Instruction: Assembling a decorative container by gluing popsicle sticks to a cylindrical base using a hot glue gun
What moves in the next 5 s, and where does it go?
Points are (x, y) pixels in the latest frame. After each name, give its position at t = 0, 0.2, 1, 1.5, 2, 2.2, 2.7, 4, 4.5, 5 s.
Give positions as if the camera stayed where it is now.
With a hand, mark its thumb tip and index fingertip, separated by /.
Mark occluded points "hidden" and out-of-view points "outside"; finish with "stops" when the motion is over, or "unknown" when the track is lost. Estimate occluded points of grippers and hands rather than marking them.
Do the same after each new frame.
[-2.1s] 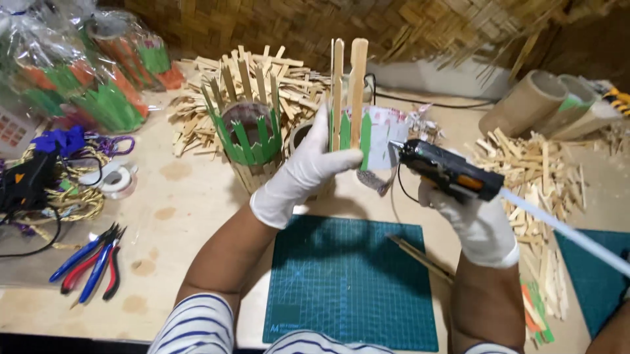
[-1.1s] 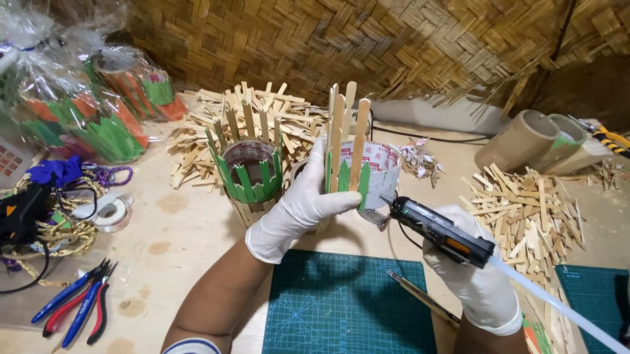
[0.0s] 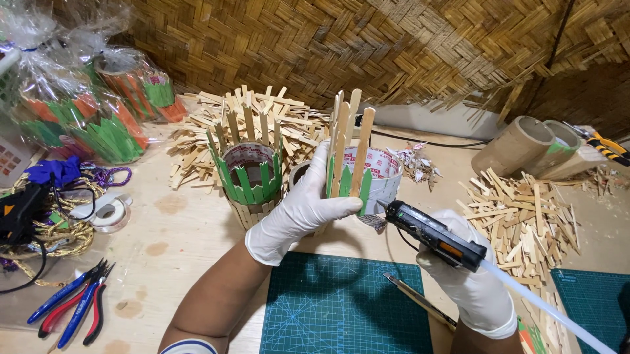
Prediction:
tape-core ring with glued sticks: (368, 178) (370, 180) (370, 178) (371, 178) (370, 179) (369, 178) (359, 176) (337, 195) (329, 195) (341, 207)
black hot glue gun: (436, 236) (437, 237) (437, 238) (435, 238) (435, 239) (430, 246) (423, 204) (421, 213) stops
left hand: (358, 202)/(341, 136) (360, 203)/(341, 138) (359, 204)/(339, 137) (359, 204)/(336, 137) (360, 205)/(338, 138) (366, 210)/(347, 134) (360, 217)/(324, 122) (323, 246)/(316, 164) (315, 249)/(300, 169) (335, 256)/(331, 172)
right hand: (417, 253)/(426, 242) (418, 253)/(427, 243) (418, 253)/(427, 245) (415, 253)/(425, 246) (414, 252)/(423, 241) (416, 259)/(425, 240) (422, 225)/(426, 196) (487, 334)/(477, 306) (490, 335)/(479, 310) (508, 297)/(509, 283)

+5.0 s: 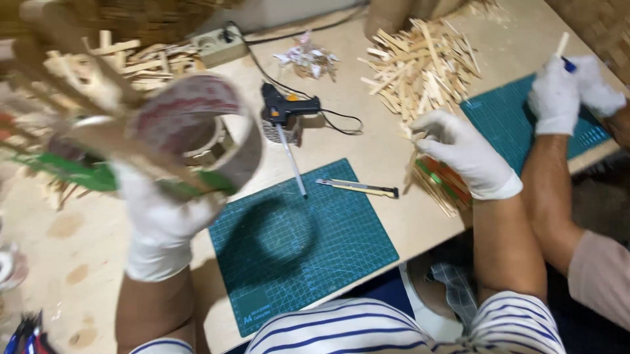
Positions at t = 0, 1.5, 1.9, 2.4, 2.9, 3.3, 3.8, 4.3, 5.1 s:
tape-core ring with glued sticks: (187, 138) (253, 109) (246, 107) (253, 112) (264, 125) stops
plain wooden popsicle stick: (411, 143) (311, 84) (314, 83) (317, 93) (297, 100) (295, 103) (293, 103) stops
left hand: (218, 189)/(141, 103) (270, 146)/(209, 65) (248, 137)/(211, 69) (254, 143)/(221, 73) (269, 151)/(242, 79) (271, 153)/(246, 81) (276, 154)/(243, 80) stops
right hand: (416, 145)/(414, 132) (302, 121)/(334, 7) (311, 103)/outside (310, 113)/(341, 9) (296, 124)/(305, 20) (294, 126)/(302, 30) (293, 127)/(298, 32) (289, 129)/(296, 34) (287, 131)/(294, 36)

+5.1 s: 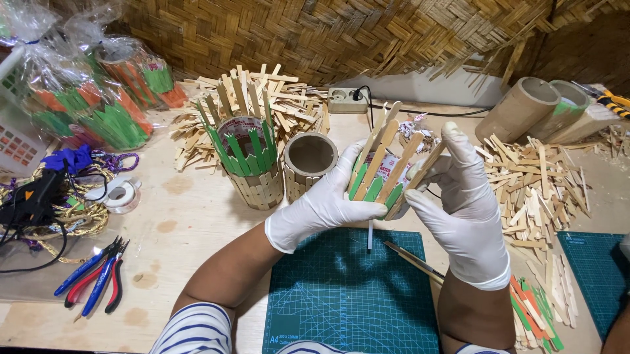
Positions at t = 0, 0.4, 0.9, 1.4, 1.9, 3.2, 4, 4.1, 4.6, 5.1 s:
tape-core ring with glued sticks: (383, 183) (382, 183) (382, 183) (383, 183) (373, 169) (374, 171) (373, 178) (370, 181) (219, 196) (298, 132)
plain wooden popsicle stick: (418, 177) (418, 178) (419, 176) (418, 175) (400, 151) (400, 157) (393, 168) (391, 176) hidden hidden
left hand: (384, 210)/(375, 141) (384, 210)/(374, 141) (385, 209)/(379, 142) (386, 208)/(380, 142) (372, 195)/(364, 126) (376, 201)/(365, 132) (365, 210)/(355, 125) (361, 216)/(349, 125) (239, 248)/(246, 149) (275, 172)/(243, 127)
right hand: (406, 196)/(447, 128) (406, 195)/(446, 128) (405, 195)/(445, 130) (407, 196)/(452, 129) (383, 197)/(394, 164) (382, 198)/(393, 169) (411, 212)/(427, 175) (422, 218)/(434, 182) (473, 258)/(466, 226) (415, 198)/(412, 165)

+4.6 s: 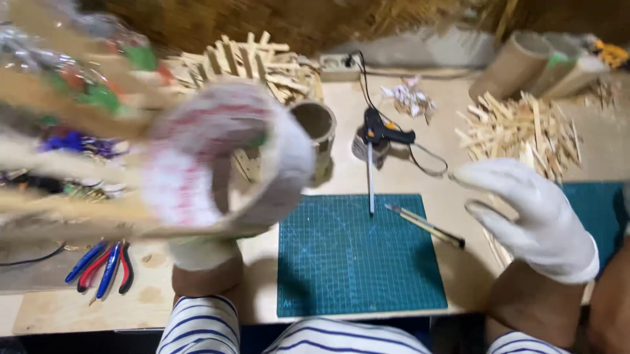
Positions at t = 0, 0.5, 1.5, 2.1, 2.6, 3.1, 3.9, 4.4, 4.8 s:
tape-core ring with glued sticks: (226, 159) (294, 98) (359, 88) (366, 100) (361, 95) stops
black hot glue gun: (382, 132) (382, 132) (472, 107) (455, 146) (444, 156) (447, 156) (444, 164) stops
plain wooden popsicle stick: hidden hidden (352, 58) (360, 67) (363, 67) (369, 68) (364, 63) (366, 67) (370, 70)
left hand: (251, 210)/(248, 110) (274, 142)/(238, 96) (349, 102)/(330, 50) (360, 123)/(328, 64) (363, 126)/(327, 56) (365, 129)/(333, 52) (361, 127)/(328, 46) (360, 129)/(330, 52) (362, 128)/(332, 53)
right hand: (473, 208)/(466, 178) (413, 160)/(408, 129) (463, 139)/(439, 88) (446, 174)/(426, 125) (434, 180)/(415, 143) (425, 168)/(423, 147) (422, 166)/(425, 153) (454, 165)/(432, 151) (455, 160)/(435, 145)

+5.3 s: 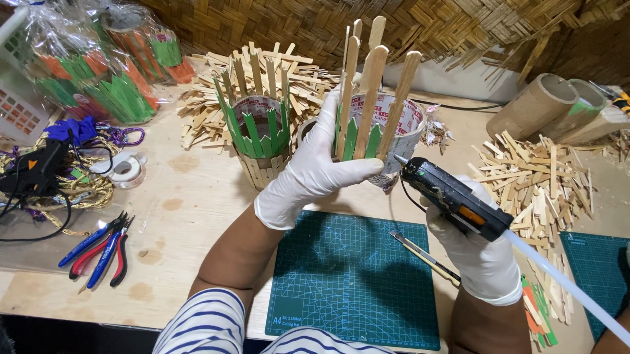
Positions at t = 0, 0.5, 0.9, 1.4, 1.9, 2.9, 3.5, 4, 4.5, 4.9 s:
tape-core ring with glued sticks: (382, 130) (382, 130) (383, 130) (383, 129) (382, 129) (340, 112) (396, 146) (385, 140) stops
black hot glue gun: (456, 199) (457, 200) (458, 202) (459, 202) (456, 202) (400, 156) (427, 168) stops
plain wooden popsicle stick: (398, 106) (399, 106) (400, 106) (399, 104) (399, 104) (345, 101) (383, 117) (376, 111) (371, 106) (368, 110)
left hand: (381, 165)/(358, 81) (381, 164)/(361, 81) (381, 165)/(363, 83) (380, 166)/(362, 83) (381, 165)/(361, 84) (347, 160)/(292, 72) (386, 174)/(384, 107) (381, 160)/(377, 106) (376, 161)/(371, 105) (375, 160)/(370, 98)
right hand: (443, 207)/(447, 185) (447, 211)/(452, 188) (447, 209)/(453, 192) (438, 212)/(451, 194) (436, 212)/(448, 192) (399, 170)/(403, 146) (565, 297)/(568, 282) (550, 299)/(540, 285) (556, 311)/(547, 298) (541, 317)/(536, 308)

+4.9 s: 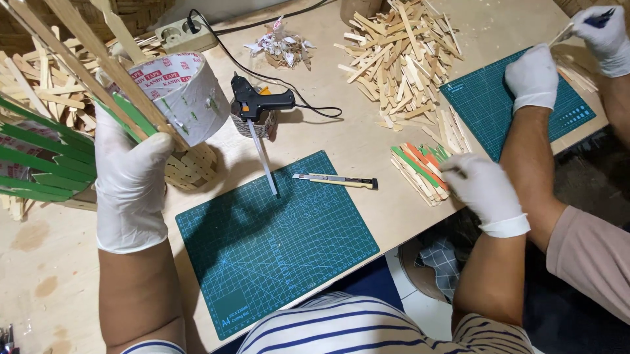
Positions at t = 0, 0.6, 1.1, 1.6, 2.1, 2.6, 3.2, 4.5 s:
tape-core ring with glued sticks: (177, 102) (177, 102) (187, 104) (206, 110) (193, 102) (216, 104) (227, 109) (216, 108)
plain wooden popsicle stick: (123, 79) (118, 70) (143, 56) (185, 68) (185, 65) (215, 70) (231, 71) (223, 67)
short green pointed stick: hidden hidden (442, 136) (382, 131) (262, 120) (249, 121) (238, 129) (243, 125)
left hand: (167, 137)/(132, 59) (171, 143)/(133, 63) (189, 137)/(150, 64) (225, 142)/(142, 54) (217, 136)/(142, 47) (237, 134)/(175, 53) (247, 136)/(187, 57) (221, 141)/(187, 57)
right hand: (448, 173)/(442, 169) (454, 159)/(442, 147) (445, 142)/(436, 135) (275, 151)/(288, 125) (257, 144)/(254, 84) (250, 145)/(234, 77) (243, 148)/(220, 84) (254, 142)/(236, 89)

